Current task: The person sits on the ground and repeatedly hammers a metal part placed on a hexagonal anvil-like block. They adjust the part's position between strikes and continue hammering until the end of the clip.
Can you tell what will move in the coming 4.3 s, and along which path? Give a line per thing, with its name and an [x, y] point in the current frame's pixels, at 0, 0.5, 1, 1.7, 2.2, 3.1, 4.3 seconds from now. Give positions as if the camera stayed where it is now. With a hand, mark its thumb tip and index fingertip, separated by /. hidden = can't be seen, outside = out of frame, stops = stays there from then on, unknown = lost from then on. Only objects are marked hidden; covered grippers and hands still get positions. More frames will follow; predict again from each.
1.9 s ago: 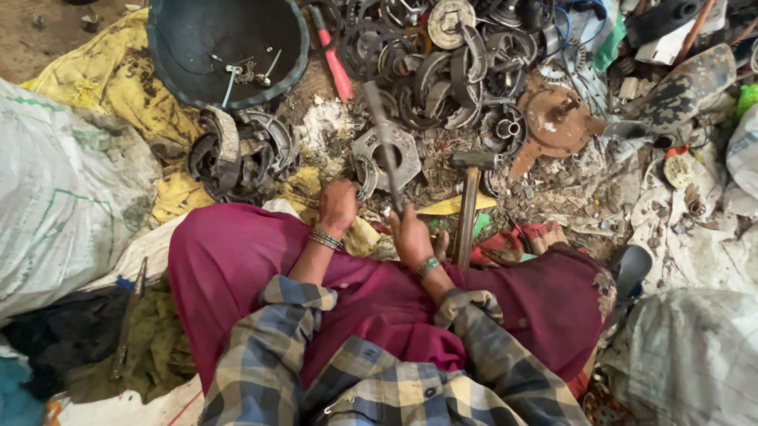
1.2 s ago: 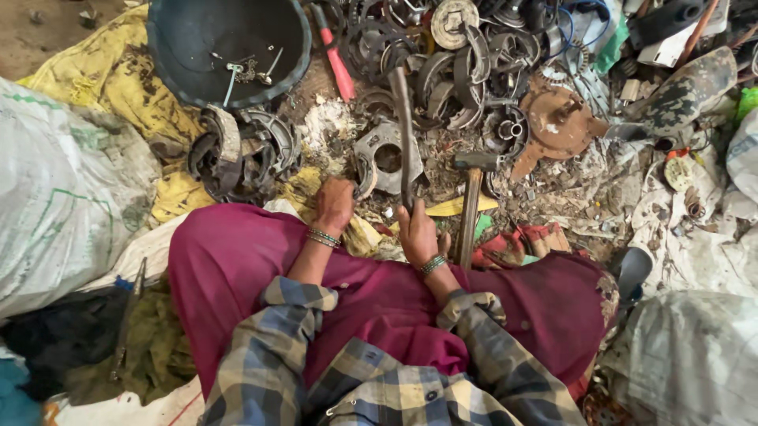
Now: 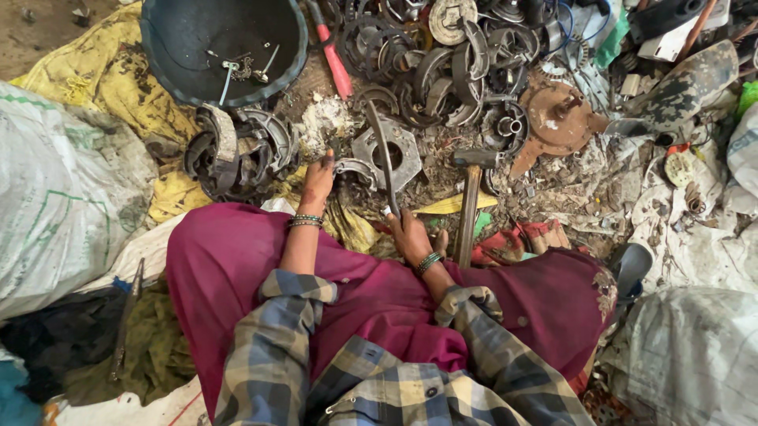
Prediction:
curved metal chopping blade: [384, 154] [388, 140] [398, 145] [395, 134] [377, 146] [385, 139] [393, 149]
brake shoe with tan lining: [354, 167] [352, 163] [353, 164] [352, 160] [350, 160] [353, 160] [346, 133]
left hand: [334, 154]/[338, 165] [346, 165]/[337, 153] [345, 165]/[340, 154] [342, 164]/[334, 155] [342, 163]/[338, 156] [347, 162]/[338, 148] [342, 148]/[334, 140]

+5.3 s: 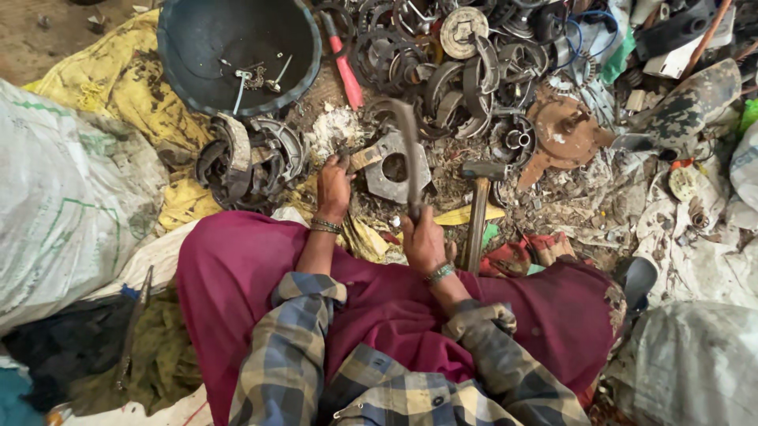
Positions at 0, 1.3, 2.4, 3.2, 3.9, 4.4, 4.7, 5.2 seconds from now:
curved metal chopping blade: [412, 156] [433, 151] [442, 161] [421, 166] [461, 146] [482, 147] [451, 147] [443, 147]
brake shoe with tan lining: [364, 157] [405, 182] [405, 184] [403, 185] [410, 183] stops
left hand: [344, 156]/[349, 156] [392, 196]/[394, 173] [392, 197]/[395, 175] stops
right hand: [406, 218]/[416, 211] [442, 225]/[452, 223] [440, 224]/[453, 220] [435, 224]/[447, 222] [450, 220]/[461, 214] [455, 217]/[466, 217] [444, 220]/[456, 217] [445, 222]/[454, 221]

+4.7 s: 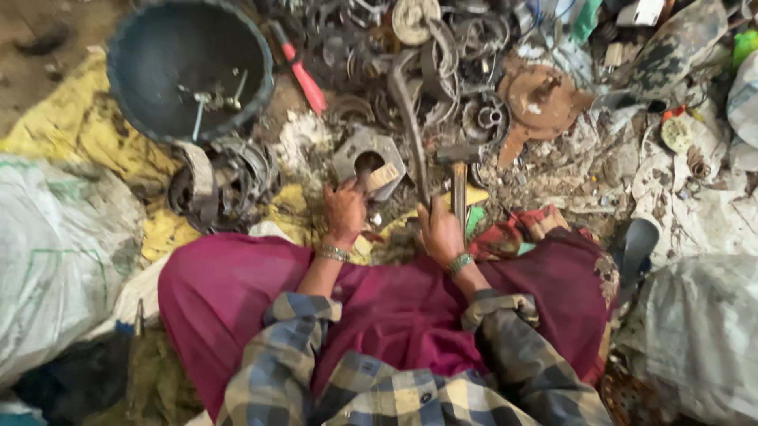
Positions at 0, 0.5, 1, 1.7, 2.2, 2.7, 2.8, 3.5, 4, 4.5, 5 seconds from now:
curved metal chopping blade: [413, 136] [405, 138] [415, 141] [401, 140] [422, 123] [420, 131] [388, 147] [393, 137] [408, 137] [402, 143] [386, 140]
left hand: [363, 197]/[365, 172] [364, 195]/[369, 174] [366, 198]/[371, 175] [365, 195]/[370, 174] [365, 194]/[371, 173] [366, 200]/[371, 178] [367, 199]/[371, 177] [376, 208]/[372, 172] [371, 193]/[377, 168] [372, 189]/[370, 164] [372, 186]/[376, 165]
right hand: [420, 211]/[432, 206] [421, 212]/[431, 210] [418, 209]/[428, 200] [416, 203]/[427, 202] [423, 197]/[435, 198] [422, 201]/[432, 195] [413, 203]/[426, 197] [415, 207]/[427, 204] [422, 209]/[431, 202] [418, 207]/[431, 205] [405, 201]/[419, 202]

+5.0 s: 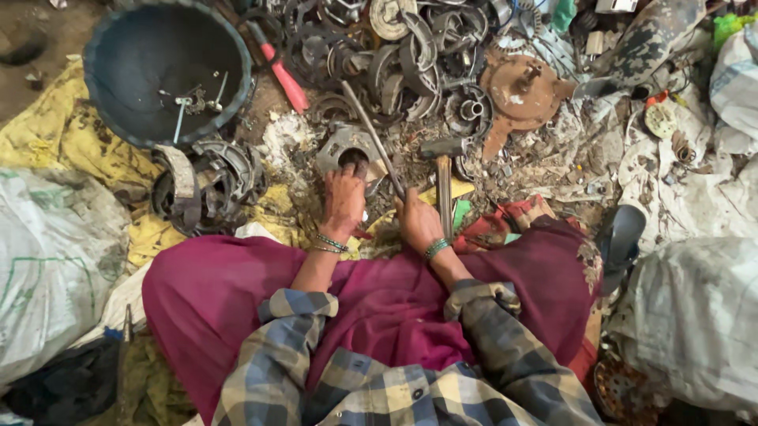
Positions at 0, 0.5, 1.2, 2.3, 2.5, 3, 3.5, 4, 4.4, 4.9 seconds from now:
curved metal chopping blade: [373, 136] [407, 120] [381, 136] [402, 119] [394, 143] [403, 143] [463, 154] [475, 170] [473, 164] [484, 160]
brake shoe with tan lining: [372, 172] [376, 169] [373, 171] [377, 173] [375, 175] [379, 174] [335, 165] [138, 168] [142, 204] [135, 216]
left hand: [360, 183]/[364, 161] [363, 180]/[364, 161] [365, 183]/[365, 162] [361, 185]/[363, 163] [363, 194]/[362, 166] [362, 191]/[362, 167] [335, 187]/[315, 170] [149, 202]/[100, 197] [173, 198]/[134, 199] [108, 129]/[109, 144]
right hand: [395, 197]/[408, 198] [410, 189]/[421, 190] [395, 198]/[409, 191] [409, 196]/[418, 193] [406, 196]/[419, 196] [414, 198]/[426, 195] [438, 183]/[442, 188] [452, 189]/[468, 180] [449, 188]/[470, 177] [444, 195]/[466, 182]

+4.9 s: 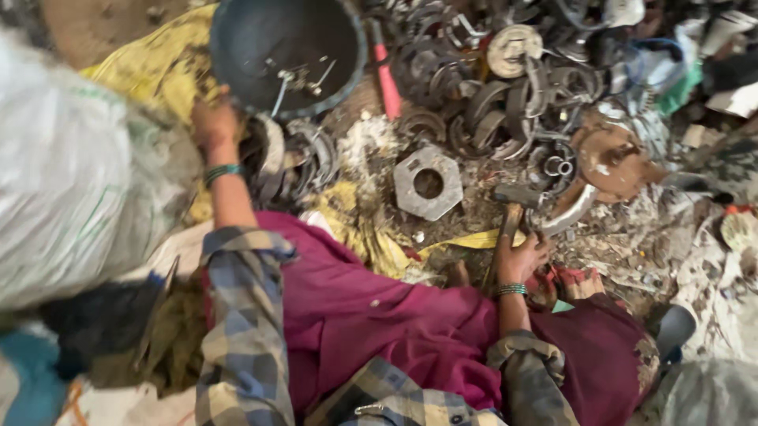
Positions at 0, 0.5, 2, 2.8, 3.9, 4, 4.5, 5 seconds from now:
curved metal chopping blade: [566, 215] [565, 212] [588, 227] [588, 227] [588, 227] [588, 227] [588, 227] [593, 219]
dark round plastic basin: [288, 53] [275, 27] [295, 37] stops
grey metal brake shoe: [535, 88] [535, 88] [535, 88] [537, 108] [462, 195] [456, 189] [453, 187] [458, 178]
left hand: [224, 86]/[217, 98] [243, 78]/[251, 81] [426, 208]/[427, 186] [420, 207]/[422, 186] [415, 210]/[417, 192] [412, 215]/[416, 196] [424, 224]/[422, 201] [462, 208]/[449, 176]
right hand: [505, 235]/[530, 229] [502, 239]/[518, 230] [498, 181]/[528, 160] [527, 137]/[556, 119] [468, 216]/[463, 216] [455, 218]/[452, 222] [507, 228]/[503, 216] [529, 229]/[542, 227]

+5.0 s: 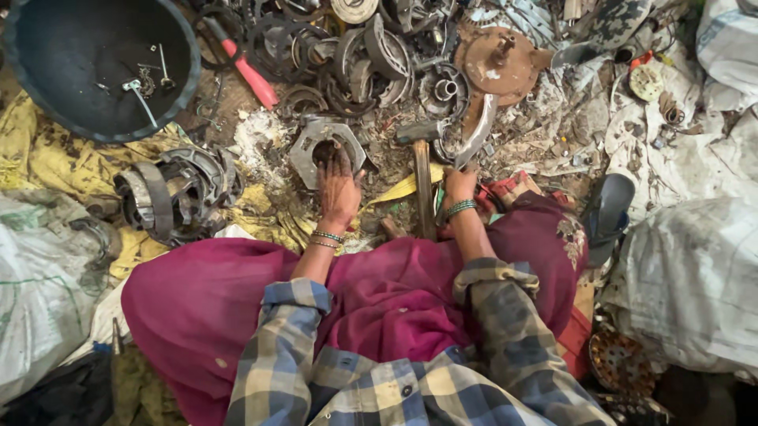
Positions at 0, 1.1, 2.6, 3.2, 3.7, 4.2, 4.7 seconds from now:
curved metal chopping blade: [476, 136] [480, 155] stops
hammer with wooden handle: [422, 162] [415, 161] [346, 122] [366, 125] [353, 130] [336, 134] [345, 169]
right hand: [445, 165]/[456, 159] [420, 180]/[440, 170] [392, 169]/[407, 153] [399, 170]/[405, 173] [404, 169]/[422, 155] [400, 174]/[418, 169] [391, 193]/[407, 177]

